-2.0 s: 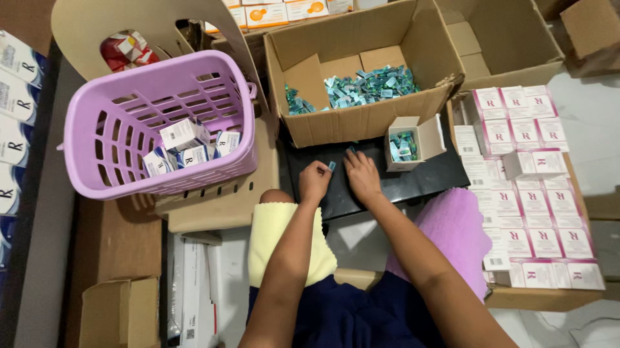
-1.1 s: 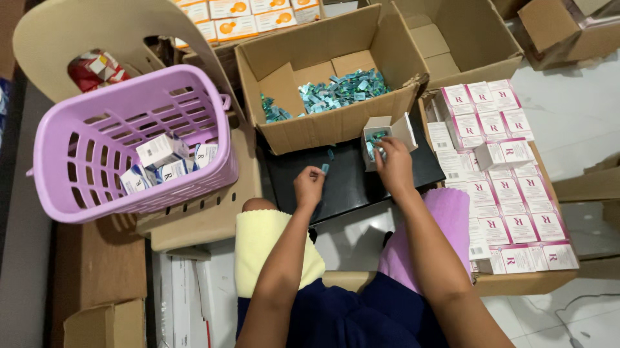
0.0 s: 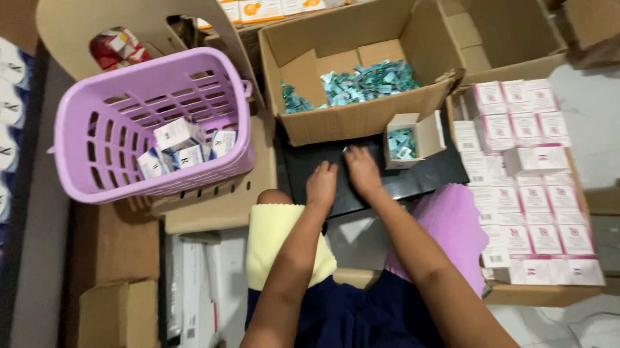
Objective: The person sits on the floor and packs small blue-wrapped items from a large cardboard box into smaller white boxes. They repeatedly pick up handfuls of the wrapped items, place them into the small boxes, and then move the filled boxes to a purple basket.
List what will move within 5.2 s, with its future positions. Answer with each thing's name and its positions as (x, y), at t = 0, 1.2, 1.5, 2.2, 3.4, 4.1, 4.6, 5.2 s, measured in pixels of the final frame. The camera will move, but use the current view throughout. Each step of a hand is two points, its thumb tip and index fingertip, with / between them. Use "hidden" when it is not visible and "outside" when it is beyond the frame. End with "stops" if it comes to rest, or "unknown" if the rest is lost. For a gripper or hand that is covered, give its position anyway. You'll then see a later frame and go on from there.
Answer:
handful of blue packets: hidden hidden (357, 68) (355, 62) (327, 141) (329, 142) (339, 148) (339, 148)
left hand: (331, 175)/(333, 172) (354, 84)/(351, 77) (359, 118)/(357, 82) (358, 94)/(359, 85) (340, 166)/(336, 151) (332, 170)/(341, 144) (336, 157)/(345, 151) (337, 152)/(341, 144)
right hand: (353, 164)/(347, 155) (397, 106)/(397, 97) (373, 109)/(374, 81) (365, 89)/(367, 75) (343, 164)/(345, 150) (359, 167)/(349, 152) (355, 162)/(352, 157) (400, 134)/(399, 128)

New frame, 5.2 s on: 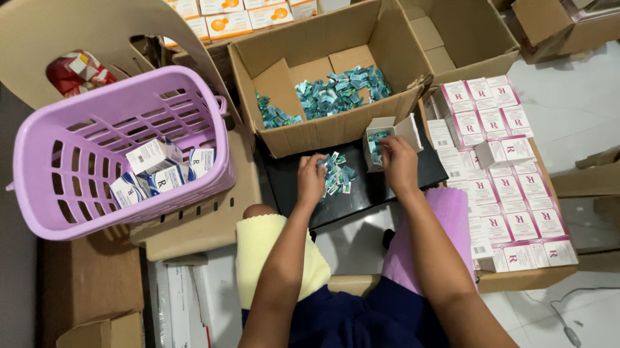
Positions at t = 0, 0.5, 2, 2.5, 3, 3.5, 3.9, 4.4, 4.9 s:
left hand: (322, 166)/(325, 159) (355, 155)/(354, 144) (358, 148)/(356, 146) (335, 199)/(329, 193) (336, 189)/(335, 189) (348, 161)/(346, 157) (334, 187)/(331, 184) (354, 165)/(350, 162) (320, 182)/(316, 180)
right hand: (381, 145)/(380, 140) (377, 186)/(377, 169) (390, 145)/(392, 141) (341, 187)/(341, 184) (386, 154)/(387, 145) (370, 162)/(368, 157) (348, 176)/(343, 171) (396, 145)/(396, 138) (332, 192)/(331, 190)

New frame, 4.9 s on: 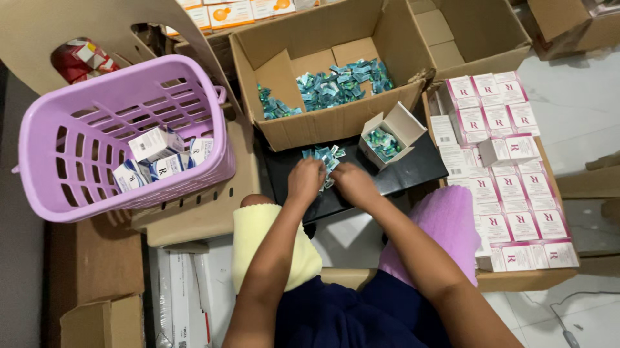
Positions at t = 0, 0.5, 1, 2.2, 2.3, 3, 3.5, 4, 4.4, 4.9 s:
left hand: (325, 171)/(321, 168) (321, 184)/(319, 183) (374, 147)/(370, 141) (327, 177)/(326, 179) (351, 164)/(347, 164) (310, 186)/(300, 180) (304, 179)/(300, 176) (353, 150)/(351, 135) (307, 186)/(302, 177) (304, 178)/(305, 173)
right hand: (336, 181)/(335, 179) (374, 153)/(373, 143) (401, 140)/(403, 133) (406, 137)/(411, 130) (410, 137)/(415, 130) (340, 174)/(337, 166) (389, 142)/(394, 130) (391, 141)/(394, 131) (341, 170)/(334, 164) (384, 137)/(384, 129)

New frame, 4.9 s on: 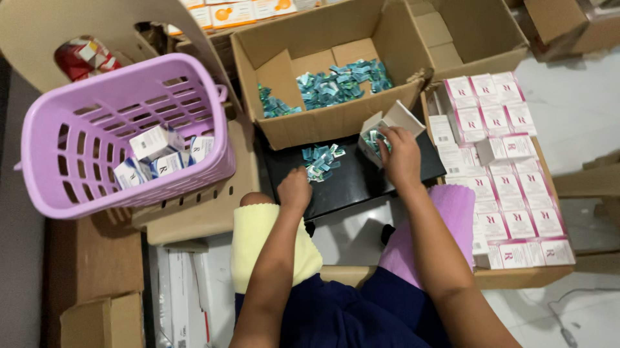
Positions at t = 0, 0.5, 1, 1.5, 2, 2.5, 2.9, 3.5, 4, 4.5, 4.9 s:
white and blue Rx box: (381, 141) (381, 141) (381, 141) (381, 141) (381, 141) (381, 141) (382, 143) (388, 143) (369, 157) (364, 156) (362, 160)
left hand: (302, 180)/(303, 175) (369, 143)/(368, 131) (324, 179)/(323, 181) (350, 165)/(346, 166) (321, 164)/(318, 159) (316, 175)/(313, 168) (328, 163)/(328, 163) (375, 132)/(366, 123) (350, 156)/(346, 158) (353, 162)/(353, 154) (382, 171)/(355, 151)
right hand: (380, 140)/(381, 132) (397, 137)/(397, 128) (337, 170)/(336, 167) (397, 138)/(401, 128) (353, 162)/(351, 156) (354, 148)/(354, 145) (420, 129)/(420, 126) (422, 130)/(430, 122) (395, 137)/(394, 133) (381, 137)/(378, 129) (372, 152)/(371, 147)

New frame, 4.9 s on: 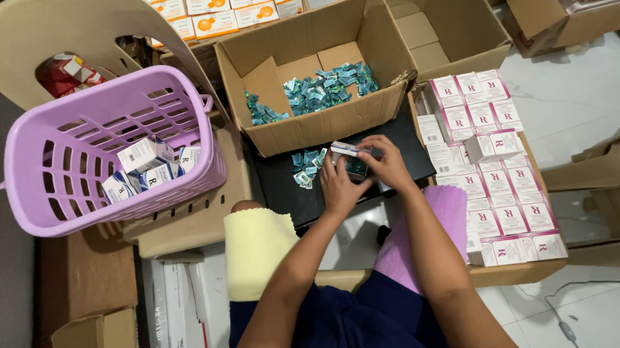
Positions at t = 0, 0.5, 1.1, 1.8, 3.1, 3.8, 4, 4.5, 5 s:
white and blue Rx box: (352, 162) (350, 162) (346, 158) (283, 164) outside outside outside outside hidden
white and blue Rx box: (189, 158) (189, 158) (189, 158) (189, 158) (189, 158) (207, 142) (209, 134) (180, 117) (290, 148)
left hand: (371, 174)/(343, 154) (360, 172)/(338, 158) (356, 176)/(328, 157) (281, 193)/(261, 163) outside (198, 166)/(190, 158) (213, 170)/(205, 164) (207, 186)/(198, 173) (276, 177)/(259, 142)
right hand: (360, 155)/(359, 150) (363, 150)/(362, 147) (356, 169)/(356, 163) (297, 183)/(290, 158) outside (217, 156)/(198, 138) (220, 151)/(199, 141) (201, 142)/(191, 107) (300, 176)/(300, 139)

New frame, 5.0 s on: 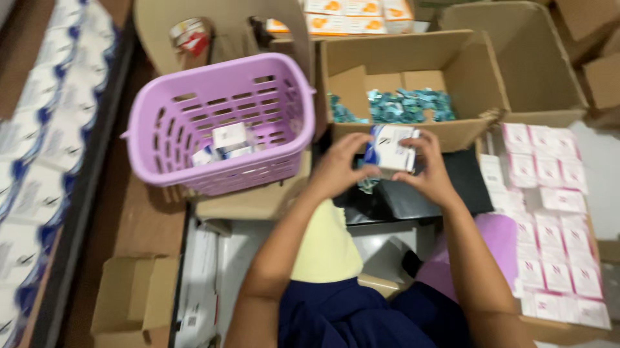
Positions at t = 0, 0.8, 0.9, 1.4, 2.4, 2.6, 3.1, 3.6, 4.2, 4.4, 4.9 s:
white and blue Rx box: (392, 150) (428, 174) (429, 173) (424, 181) (431, 193) (430, 189) (430, 183) (438, 170) (432, 177) (435, 172) (429, 170)
left hand: (376, 173)/(369, 137) (413, 200)/(415, 176) (411, 200)/(416, 182) (418, 205)/(416, 193) (426, 221)/(442, 209) (432, 220)/(433, 196) (438, 199)/(423, 164) (442, 193)/(434, 152) (382, 142)/(385, 136) (383, 145)/(386, 143) (384, 148)/(386, 145)
right hand: (391, 178)/(403, 144) (454, 166)/(465, 154) (453, 164)/(468, 153) (441, 177)/(438, 174) (438, 193)/(437, 187) (443, 187)/(440, 181) (436, 178)/(439, 174) (436, 172)/(450, 156) (449, 175)/(441, 163) (445, 172)/(446, 161) (395, 117)/(392, 99)

